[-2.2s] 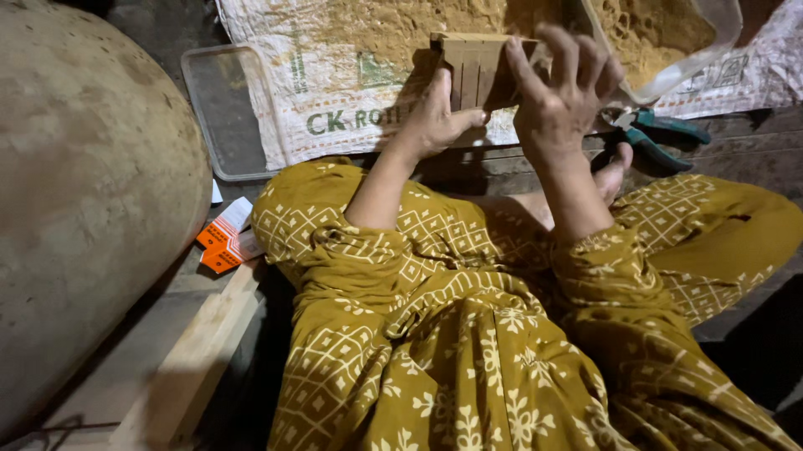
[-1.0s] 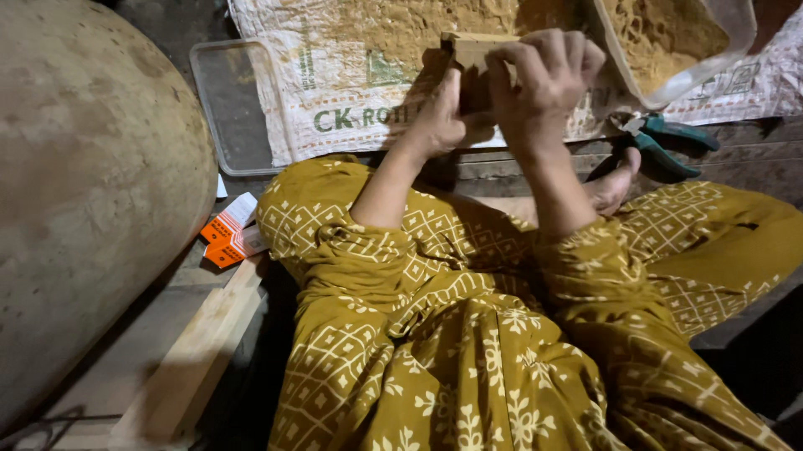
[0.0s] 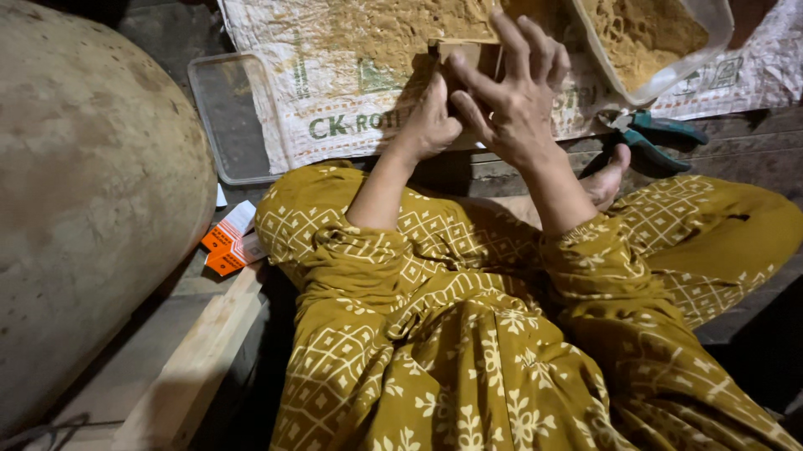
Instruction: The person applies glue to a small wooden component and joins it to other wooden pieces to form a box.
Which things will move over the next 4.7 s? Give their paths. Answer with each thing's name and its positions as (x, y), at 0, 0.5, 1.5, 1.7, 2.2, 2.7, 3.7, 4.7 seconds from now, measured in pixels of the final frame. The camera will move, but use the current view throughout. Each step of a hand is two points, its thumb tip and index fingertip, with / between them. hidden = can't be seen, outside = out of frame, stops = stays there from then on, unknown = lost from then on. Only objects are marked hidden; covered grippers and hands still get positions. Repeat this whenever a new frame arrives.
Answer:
small white glue bottle: hidden hidden (678, 118) (644, 124) (536, 96) (477, 97) (469, 97) (498, 90)
left hand: (461, 120)/(453, 50) (473, 117)/(448, 89) (486, 119)/(426, 77) (488, 122)/(463, 90) (433, 83)/(455, 88) (429, 78)/(484, 97) (431, 81)/(490, 80) (437, 82)/(437, 106)
right hand: (452, 90)/(451, 51) (742, 46)/(734, 45) (670, 131)/(684, 110) (637, 136)/(649, 121) (533, 102)/(550, 86) (480, 94)/(483, 83) (476, 95)/(476, 87) (500, 85)/(503, 78)

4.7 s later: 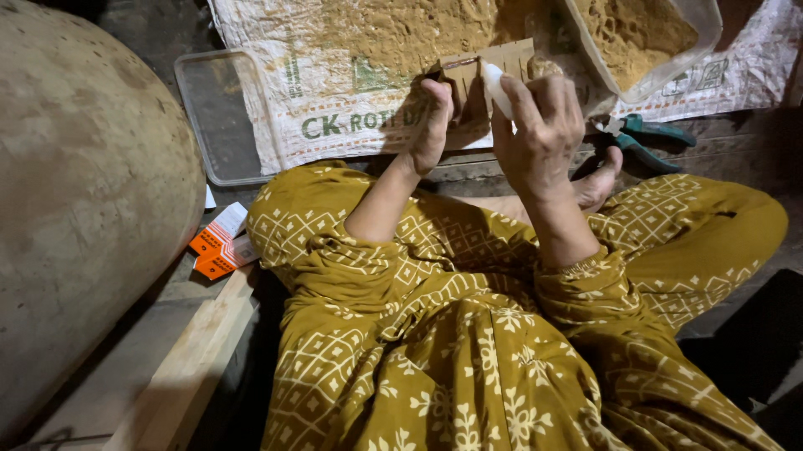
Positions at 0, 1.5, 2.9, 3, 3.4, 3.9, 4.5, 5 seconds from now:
small slatted wooden box: (487, 78) (476, 78) (428, 55) (447, 68) (458, 52) (438, 69) (442, 82) (452, 108)
small white glue bottle: (499, 90) (591, 65) hidden hidden hidden hidden hidden hidden
left hand: (436, 82)/(435, 106) (426, 85)/(437, 89) (387, 52)/(391, 42) (401, 58)/(404, 47) (401, 75)/(405, 65) (428, 69)/(397, 84) (444, 85)/(385, 64) (460, 115)/(436, 98)
right hand: (501, 85)/(505, 77) (597, 71)/(603, 73) (659, 85)/(673, 62) (555, 76)/(564, 54) (496, 70)/(503, 78) (597, 14)/(596, 6) (561, 33)/(562, 41) (499, 110)/(512, 94)

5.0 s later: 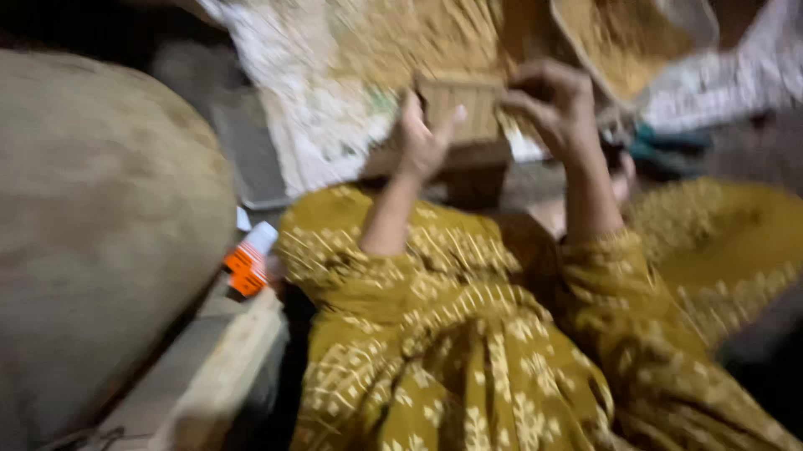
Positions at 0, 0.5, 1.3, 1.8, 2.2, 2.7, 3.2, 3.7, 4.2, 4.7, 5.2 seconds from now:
small slatted wooden box: (459, 106) (580, 288) (537, 303) (453, 140) (445, 106) (445, 94) (448, 87) stops
left hand: (466, 113)/(443, 98) (575, 286)/(550, 273) (533, 301)/(497, 286) (455, 147)/(433, 138) (444, 114)/(406, 99) (450, 107)/(400, 81) (453, 97)/(402, 74) (454, 101)/(401, 74) (461, 107)/(420, 89) (464, 110)/(415, 77) (464, 107)/(420, 79)
right hand: (505, 105)/(517, 89) (688, 276)/(693, 272) (658, 277)/(665, 272) (533, 101)/(540, 103) (493, 95)/(499, 91) (482, 79)/(492, 67) (491, 54)/(494, 53) (589, 6)/(587, 19) (560, 26)/(556, 34) (468, 72)/(490, 55) (486, 40)/(496, 34)

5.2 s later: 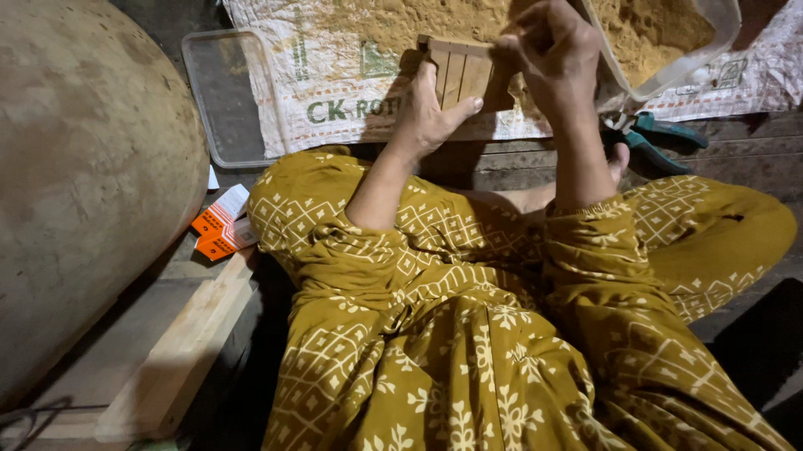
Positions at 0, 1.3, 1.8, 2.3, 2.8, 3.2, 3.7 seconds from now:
left hand: (480, 102)/(434, 66) (479, 101)/(444, 64) (476, 91)/(442, 75) (439, 73)/(459, 80) (431, 70)/(456, 52) (431, 77)/(450, 47) (429, 81)/(443, 50)
right hand: (512, 32)/(525, 28) (483, 44)/(502, 36) (619, 5)/(617, 2) (606, 8)/(617, 20) (456, 83)/(471, 45) (452, 97)/(449, 43) (464, 102)/(476, 46)

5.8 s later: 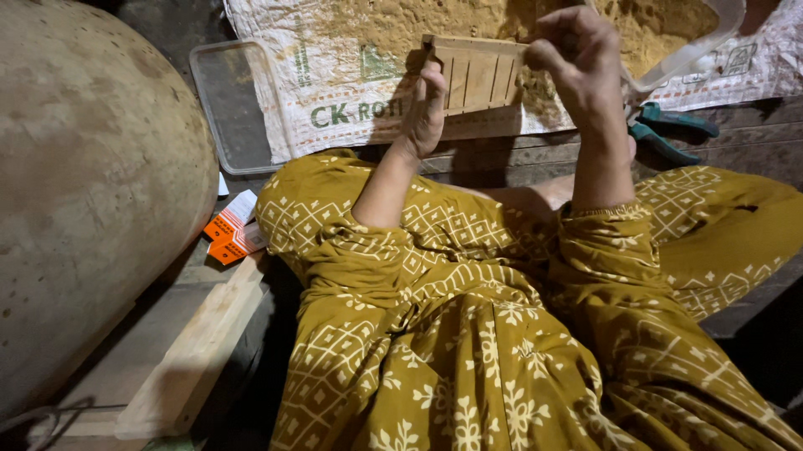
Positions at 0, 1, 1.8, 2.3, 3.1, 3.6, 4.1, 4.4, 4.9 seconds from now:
left hand: (431, 71)/(442, 42) (434, 73)/(444, 62) (433, 70)/(443, 48) (439, 79)/(447, 57) (432, 66)/(448, 72) (433, 77)/(446, 64) (432, 66)/(442, 66) (436, 75)/(450, 69) (422, 73)/(443, 60)
right hand: (530, 45)/(538, 34) (548, 49)/(552, 50) (526, 41)/(529, 36) unknown

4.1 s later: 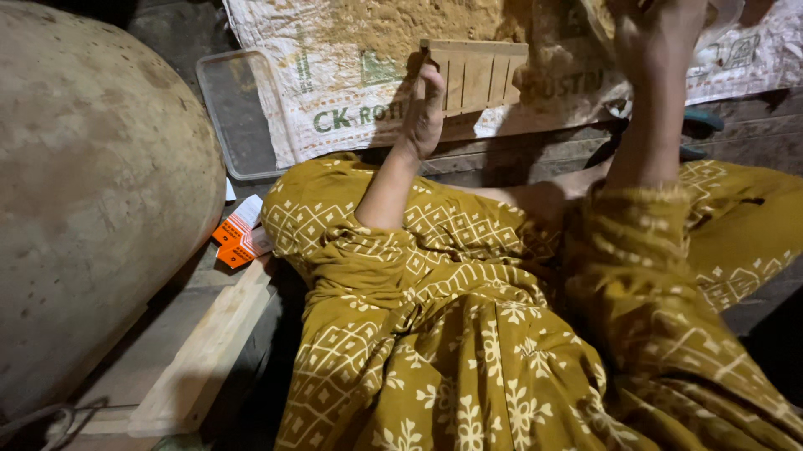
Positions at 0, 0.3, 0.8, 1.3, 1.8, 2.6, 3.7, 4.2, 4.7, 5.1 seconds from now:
small slatted wooden box: (476, 75) (474, 77) (472, 74) (474, 77) (472, 74) (470, 72) (447, 73) (455, 77) (470, 61) (473, 62)
small white glue bottle: hidden hidden hidden hidden hidden hidden hidden (732, 64) (537, 95) (491, 114)
left hand: (431, 67)/(442, 67) (436, 76)/(450, 70) (422, 74)/(442, 61) (431, 73)/(445, 68) (434, 72)/(443, 79) (429, 71)/(444, 60) (402, 82)/(407, 63) (417, 78)/(428, 93) (428, 73)/(440, 72) (434, 72)/(433, 48)

